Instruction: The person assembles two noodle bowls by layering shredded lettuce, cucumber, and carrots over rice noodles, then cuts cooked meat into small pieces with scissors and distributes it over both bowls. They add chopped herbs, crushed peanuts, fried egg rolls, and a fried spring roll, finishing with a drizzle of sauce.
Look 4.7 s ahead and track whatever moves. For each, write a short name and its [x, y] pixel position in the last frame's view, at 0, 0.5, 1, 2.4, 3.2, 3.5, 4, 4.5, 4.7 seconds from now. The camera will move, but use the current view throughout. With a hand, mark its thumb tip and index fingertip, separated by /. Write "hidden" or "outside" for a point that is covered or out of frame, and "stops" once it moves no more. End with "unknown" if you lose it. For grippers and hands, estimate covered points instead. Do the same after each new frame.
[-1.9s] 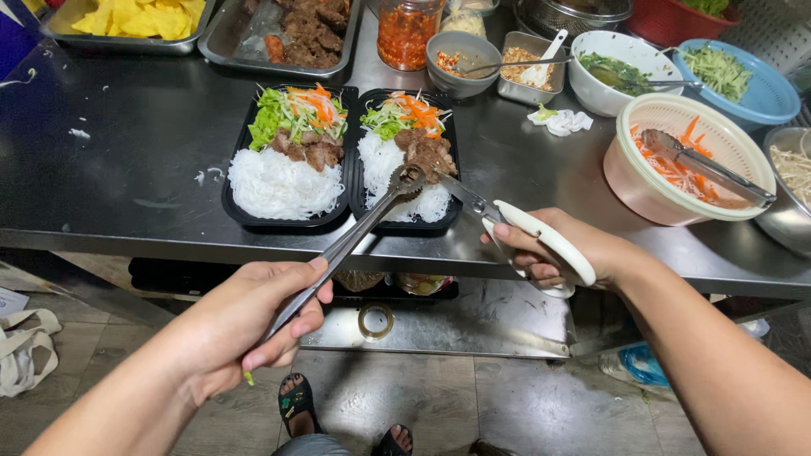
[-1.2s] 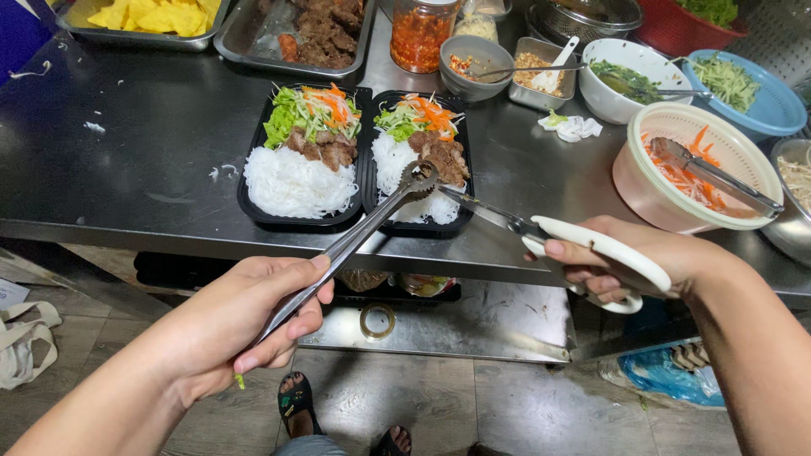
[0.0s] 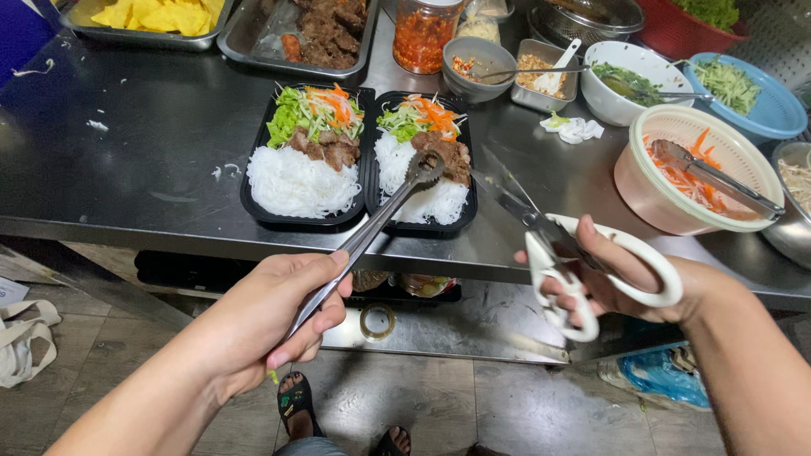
long metal serving tongs: [357, 238] [361, 244] [355, 236] [214, 181] [227, 161] [218, 139] [197, 43] [263, 58] [255, 54]
white-handled kitchen scissors: [555, 241] [503, 230] [496, 235] [503, 219] [503, 209] [525, 194] [436, 93] [281, 53] [265, 56]
left hand: [339, 250]/[341, 295] [344, 249]/[348, 288] [328, 238]/[336, 279] [201, 210]/[166, 256] [219, 177]/[199, 215] [198, 164]/[175, 204] [195, 62]/[184, 100] [259, 70]/[245, 76] [235, 68]/[230, 64]
right hand: [578, 225]/[525, 262] [501, 210]/[483, 251] [490, 227]/[485, 261] [500, 212]/[486, 246] [498, 205]/[491, 237] [513, 190]/[502, 222] [420, 99]/[421, 109] [300, 72]/[320, 88] [301, 65]/[318, 76]

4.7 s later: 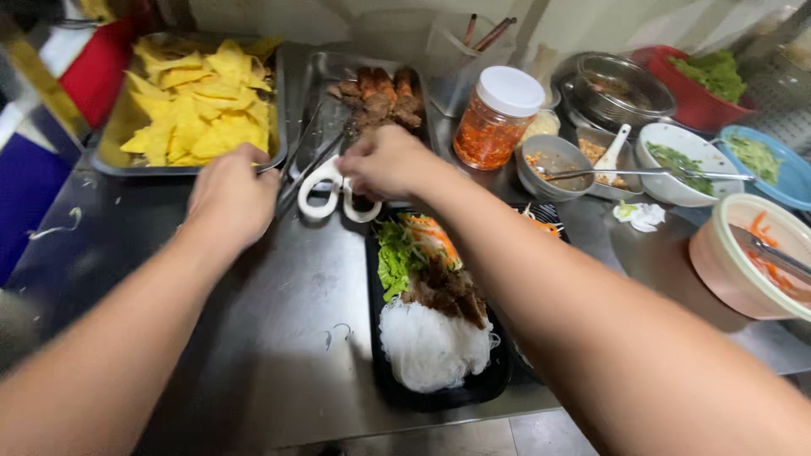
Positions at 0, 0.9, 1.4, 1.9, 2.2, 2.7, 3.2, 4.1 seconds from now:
black noodle tray with more lettuce: [433, 308] [550, 324] [576, 300] stops
black noodle tray with less lettuce: [539, 228] [614, 301] [666, 290] stops
perforated metal spoon: [710, 175] [710, 175] [710, 175] [662, 168] [628, 162] [632, 148] [650, 165] [654, 158]
left hand: [273, 169]/[262, 162] [461, 299]/[469, 309] [442, 276]/[429, 268] [422, 274]/[407, 270] [425, 280]/[412, 277] [421, 277]/[419, 278] [415, 275]/[416, 274] [430, 279]/[430, 272]
right hand: [349, 162]/[360, 166] [682, 284]/[649, 297] [680, 250]/[668, 249] [694, 187]/[696, 181] [672, 181]/[667, 163] [651, 145]/[647, 147] [677, 153]/[667, 159] [711, 159]/[709, 163]

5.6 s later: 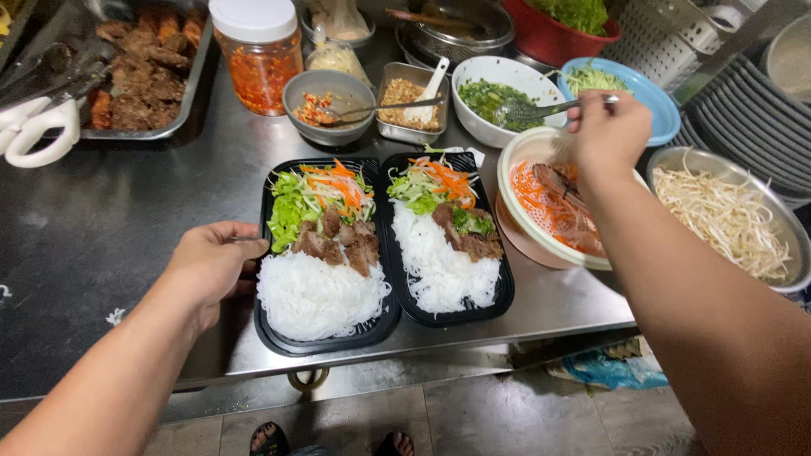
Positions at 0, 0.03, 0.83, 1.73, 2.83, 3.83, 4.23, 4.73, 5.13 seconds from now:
perforated metal spoon: [555, 108] [549, 104] [542, 102] [549, 111] [415, 206] [406, 235] [479, 135] [526, 110] hidden
long metal sauce spoon: [378, 108] [378, 108] [378, 108] [378, 108] [378, 108] [378, 108] [378, 108] [378, 108] [363, 95]
left hand: [266, 243]/[268, 237] [266, 244]/[268, 237] [272, 245]/[276, 239] [274, 248]/[276, 240] [275, 240]/[276, 233] [273, 244]/[276, 239] [274, 246]/[278, 240] [280, 246]/[284, 244] [283, 251]/[287, 248]
right hand: [588, 96]/[577, 99] [578, 94]/[570, 98] [579, 89]/[567, 96] [595, 106]/[586, 112] [484, 183]/[472, 181] [453, 261]/[442, 246] [558, 154]/[549, 159] [545, 68]/[559, 66] [439, 50]/[441, 50]

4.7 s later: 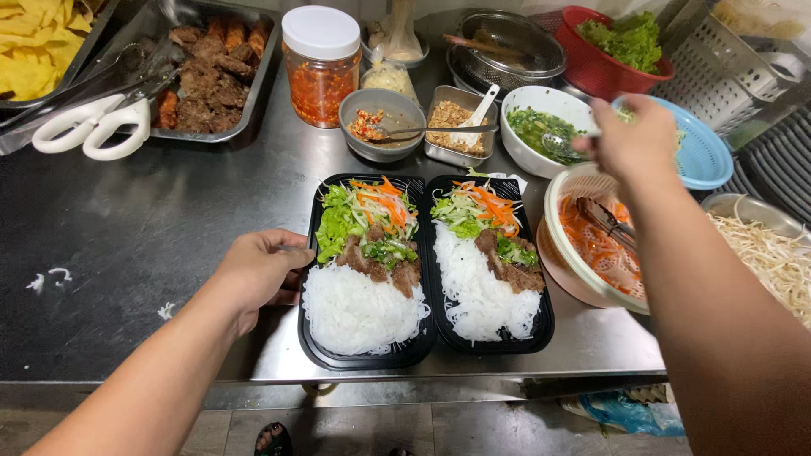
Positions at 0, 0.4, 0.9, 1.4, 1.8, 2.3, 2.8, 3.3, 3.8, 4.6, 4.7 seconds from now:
white soup spoon: [475, 119] [475, 119] [475, 119] [482, 129] [487, 109] [500, 122] [527, 150] [549, 213] [550, 146] [480, 144] [480, 144]
long metal sauce spoon: [431, 129] [415, 118] [379, 58] [378, 85] stops
left hand: [312, 254]/[316, 252] [315, 258]/[318, 255] [327, 253]/[326, 251] [328, 263]/[332, 268] [328, 264]/[333, 267] [326, 268]/[331, 271] [323, 262]/[328, 266] [317, 258]/[320, 262] [318, 257]/[321, 260] [309, 256]/[314, 261] [305, 257]/[313, 261]
right hand: [593, 103]/[607, 101] [485, 76]/[486, 75] [395, 6]/outside [510, 118]/[503, 105] [514, 80]/[516, 78] [538, 101]/[541, 104] [578, 128]/[574, 132] [596, 169]/[599, 162] [611, 119]/[611, 119] [586, 315]/[570, 304] [567, 321]/[554, 306]

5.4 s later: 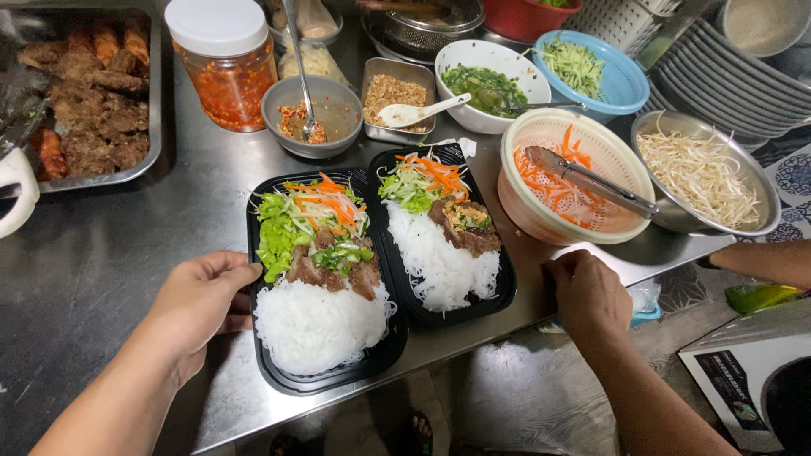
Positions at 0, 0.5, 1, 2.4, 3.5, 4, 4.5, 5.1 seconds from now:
white soup spoon: [421, 111] [421, 111] [421, 111] [421, 111] [416, 108] [426, 115] [426, 99] [276, 218]
left hand: [257, 268]/[265, 275] [263, 264]/[268, 277] [264, 265]/[269, 277] [259, 268]/[260, 263] [198, 273]/[208, 275] [209, 274]/[220, 276] [212, 267]/[221, 271] [210, 263]/[220, 266]
right hand: [551, 262]/[560, 268] [517, 213]/[514, 217] [514, 230]/[543, 247] [503, 241]/[494, 236] [453, 84]/[451, 100] [456, 94]/[449, 105] [466, 94]/[463, 99] [339, 180]/[333, 174]

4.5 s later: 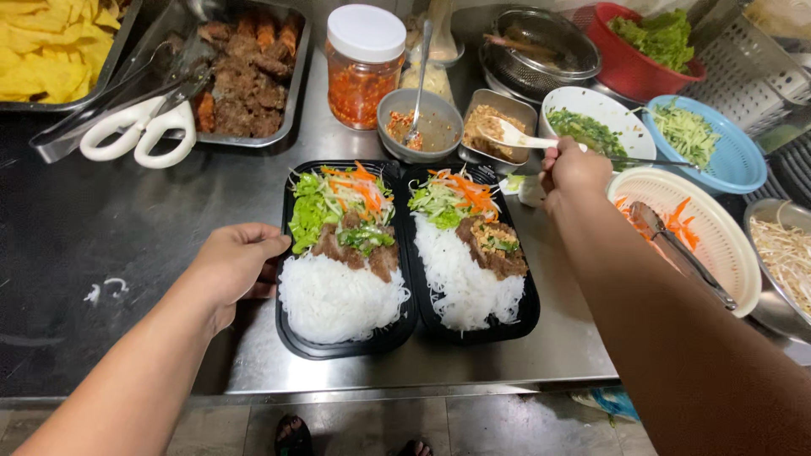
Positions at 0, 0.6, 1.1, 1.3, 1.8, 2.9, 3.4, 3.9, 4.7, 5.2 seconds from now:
white soup spoon: [522, 137] [392, 208] [525, 122] [504, 142] [504, 142] [504, 142] [504, 142] [504, 142] hidden hidden
yellow triangular chips: hidden hidden hidden hidden hidden hidden hidden hidden [194, 103] [195, 35]
yellow triangular chips: hidden hidden hidden hidden hidden hidden hidden hidden [103, 70] [87, 23]
left hand: [287, 241]/[293, 247] [286, 237]/[292, 242] [274, 233]/[285, 243] [267, 239]/[275, 248] [169, 218]/[179, 209] unknown
right hand: [558, 141]/[554, 145] [429, 191]/[423, 185] [541, 115]/[533, 120] [527, 120]/[541, 120] [384, 147]/[383, 123] [271, 53]/[272, 41] [267, 53]/[270, 44] [167, 66]/[176, 56] [180, 115]/[216, 85] [196, 34]/[210, 40]

